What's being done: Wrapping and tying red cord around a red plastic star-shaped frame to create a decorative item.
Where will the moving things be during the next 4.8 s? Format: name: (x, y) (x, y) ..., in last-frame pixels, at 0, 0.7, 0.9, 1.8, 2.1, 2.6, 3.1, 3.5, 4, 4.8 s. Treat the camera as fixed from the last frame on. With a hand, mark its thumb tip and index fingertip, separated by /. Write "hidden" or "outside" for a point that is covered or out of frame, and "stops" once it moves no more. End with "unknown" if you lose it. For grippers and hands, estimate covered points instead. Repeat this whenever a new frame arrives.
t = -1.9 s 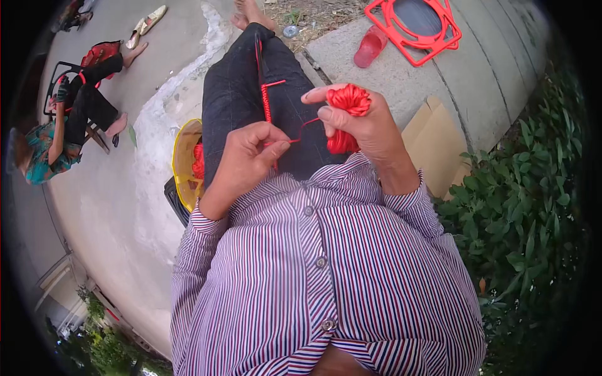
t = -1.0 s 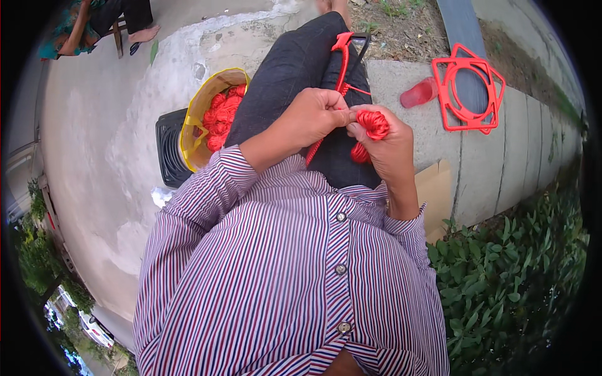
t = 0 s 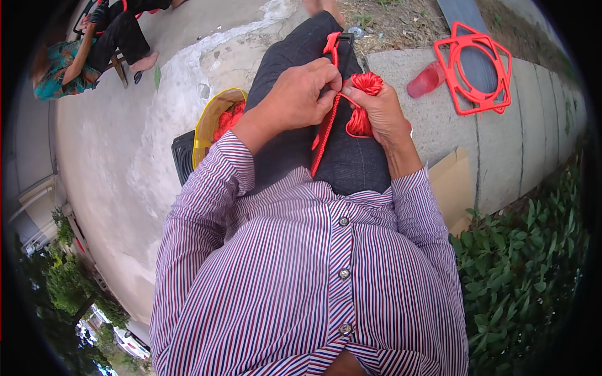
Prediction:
red cord bundle: (363, 100) (363, 103) (366, 104) (362, 102) (365, 103) (362, 100) (368, 106) (378, 113) (384, 122) (322, 62)
red and black cord-wrapped frame: (332, 105) (331, 102) (331, 102) (331, 102) (331, 102) (331, 102) (334, 106) (339, 103) (346, 104) (325, 114)
right hand: (347, 87)/(346, 84) (345, 95)/(347, 91) (350, 97)/(350, 89) (346, 93)/(347, 86) (349, 96)/(349, 89) (346, 92)/(346, 85) (349, 97)/(351, 89) (359, 105)/(362, 104) (370, 112)/(372, 110) (395, 114)/(369, 89)

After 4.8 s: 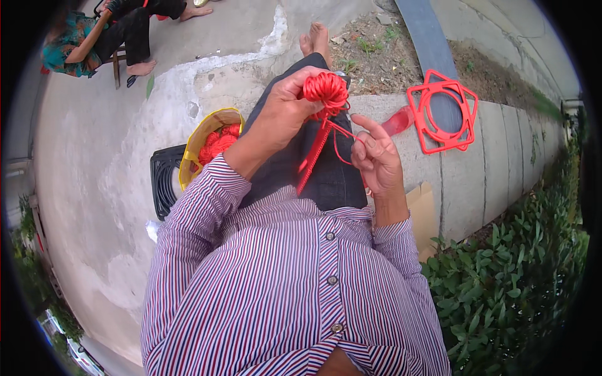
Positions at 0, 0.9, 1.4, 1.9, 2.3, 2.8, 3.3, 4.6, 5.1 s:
red cord bundle: (325, 92) (358, 124) (377, 131) (389, 139) (375, 132) (360, 151) (489, 224) (433, 189) (448, 184)
red and black cord-wrapped frame: (322, 134) (323, 132) (324, 133) (323, 133) (326, 133) (328, 132) (329, 109) (325, 131) (326, 120)
left hand: (330, 98)/(339, 80) (334, 107)/(330, 105) (324, 111)/(326, 106) (331, 118)/(326, 108) (329, 118)/(329, 108) (335, 118)/(338, 118) (356, 160)/(364, 142) (335, 100)/(326, 103) (341, 124)/(335, 102)
right hand: (375, 140)/(354, 121) (357, 128)/(364, 122) (400, 137)/(392, 123) (397, 129)/(388, 120) (361, 131)/(362, 122) (349, 154)/(350, 141) (512, 269)/(505, 231) (439, 187)/(421, 185) (460, 179)/(442, 178)

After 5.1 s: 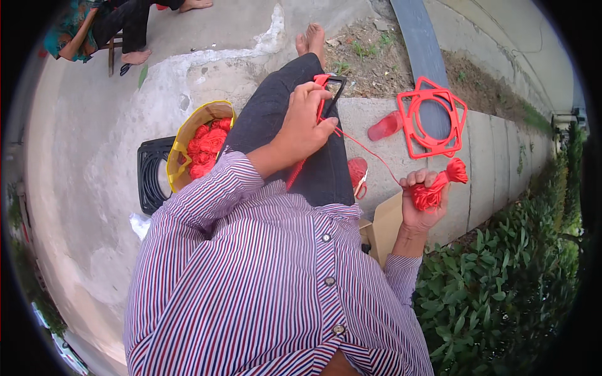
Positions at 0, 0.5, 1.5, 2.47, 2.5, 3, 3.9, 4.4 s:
red cord bundle: (437, 186) (321, 83) (399, 176) (368, 130) (364, 125) (339, 114) (415, 210) (340, 123)
red and black cord-wrapped frame: (320, 118) (316, 130) (323, 132) (321, 130) (321, 130) (321, 130) (318, 132) (303, 161)
left hand: (334, 122)/(329, 100) (325, 77)/(332, 63) (330, 121)/(334, 104) (337, 95)/(334, 92) (329, 83)/(326, 88) (336, 90)/(332, 103) (331, 114)/(327, 94) (341, 122)/(353, 106)
right hand: (450, 182)/(432, 180) (373, 116)/(366, 103) (398, 169)/(402, 154) (371, 146)/(373, 124) (368, 135)/(373, 114) (340, 117)/(352, 96) (420, 202)/(410, 202) (377, 144)/(347, 139)

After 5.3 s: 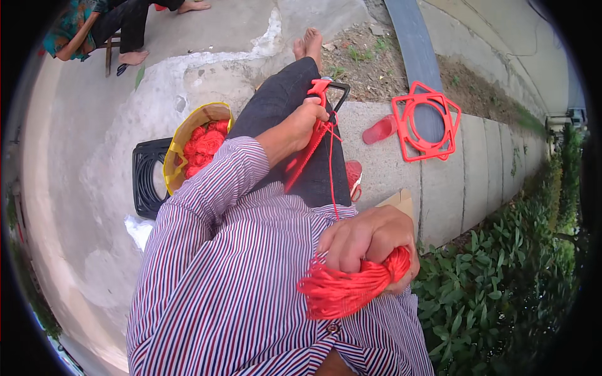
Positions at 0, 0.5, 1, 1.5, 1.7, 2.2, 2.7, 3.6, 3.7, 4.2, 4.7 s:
red cord bundle: (356, 281) (459, 307) (331, 109) (411, 163) (433, 221) (377, 175) (319, 94) (360, 220) (403, 210) (331, 108) (334, 113)
red and black cord-wrapped frame: (317, 133) (320, 97) (320, 97) (313, 133) (312, 133) (320, 101) (320, 101) (314, 133) (302, 149) (315, 134) (313, 143)
left hand: (327, 116)/(327, 101) (338, 135)/(346, 100) (325, 91)/(321, 94) (333, 97)/(330, 107) (328, 100)/(324, 103) (347, 165)/(345, 139) (316, 79)/(322, 77) (325, 113)/(323, 97) (324, 116)/(322, 87) (322, 93)/(318, 98) (338, 94)/(329, 105)
right hand: (374, 295)/(378, 267) (487, 313)/(469, 290) (332, 114)/(334, 103) (426, 152)/(405, 142) (453, 213)/(430, 210) (395, 161)/(370, 157) (350, 106)/(352, 93) (364, 233)/(364, 192) (427, 217)/(410, 161) (343, 117)/(339, 110) (336, 119)/(344, 101)

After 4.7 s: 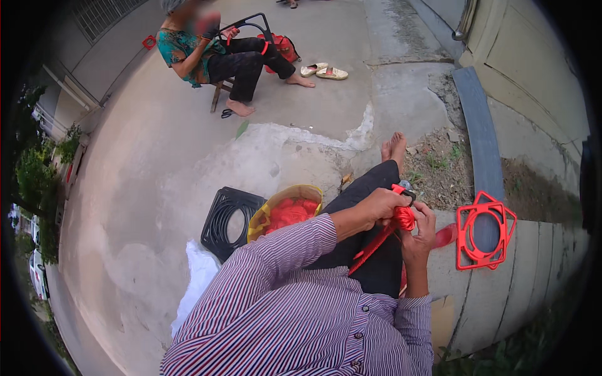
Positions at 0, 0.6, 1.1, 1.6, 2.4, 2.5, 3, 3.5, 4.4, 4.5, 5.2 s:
red cord bundle: (403, 217) (457, 309) (404, 243) (404, 210) (430, 247) (416, 240) (426, 233) (415, 270) (402, 215) (401, 209) (443, 318)
red and black cord-wrapped frame: (381, 239) (382, 233) (395, 203) (395, 203) (387, 236) (387, 236) (388, 237) (390, 236) (381, 234) stops
left hand: (409, 202)/(401, 210) (391, 218)/(392, 215) (402, 252)/(409, 240) (395, 206)/(404, 194) (396, 226)/(396, 206) (397, 227)/(397, 207) (398, 225)/(398, 205) (400, 222)/(402, 206) (400, 195)/(391, 199) (396, 187)/(387, 194) (403, 215)/(399, 215)
right hand: (403, 222)/(412, 208) (474, 306)/(459, 301) (410, 253)/(386, 246) (400, 218)/(406, 208) (427, 241)/(429, 231) (414, 231)/(415, 224) (422, 223)/(423, 217) (402, 267)/(408, 259) (397, 222)/(408, 207) (399, 224)/(414, 209) (444, 321)/(438, 321)

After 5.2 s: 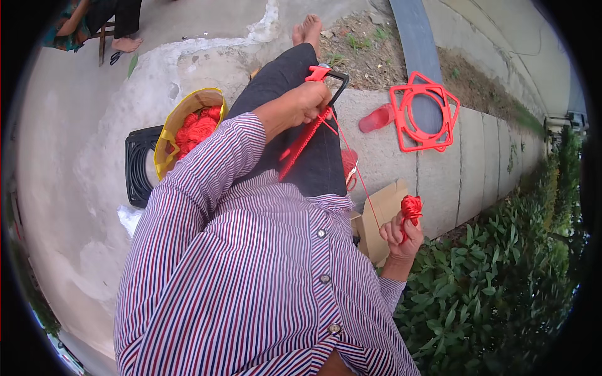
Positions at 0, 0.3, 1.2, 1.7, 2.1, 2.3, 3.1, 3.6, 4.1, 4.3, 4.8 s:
red cord bundle: (407, 214) (389, 183) (345, 94) (347, 269) (408, 212) (346, 110) (417, 187) (359, 156) (323, 85) (338, 89) (331, 219)
red and black cord-wrapped frame: (313, 124) (322, 89) (322, 89) (311, 128) (309, 124) (309, 124) (311, 121) (322, 113) (322, 113) (322, 113) (317, 124)
left hand: (333, 99)/(327, 100) (332, 125)/(321, 123) (323, 89)/(327, 75) (326, 123)/(326, 108) (337, 76)/(338, 76) (319, 72)/(323, 73) (331, 92)/(327, 97) (355, 163)/(358, 147) (318, 72)/(324, 69) (319, 81)/(326, 67) (328, 117)/(326, 105)
right hand: (410, 218)/(403, 219) (396, 179)/(383, 178) (346, 109)/(357, 96) (367, 313)/(336, 250) (419, 207)/(415, 186) (362, 118)/(355, 100) (433, 197)/(410, 180) (379, 142)/(348, 138) (333, 101)/(339, 84) (340, 101)/(352, 92) (323, 259)/(338, 208)

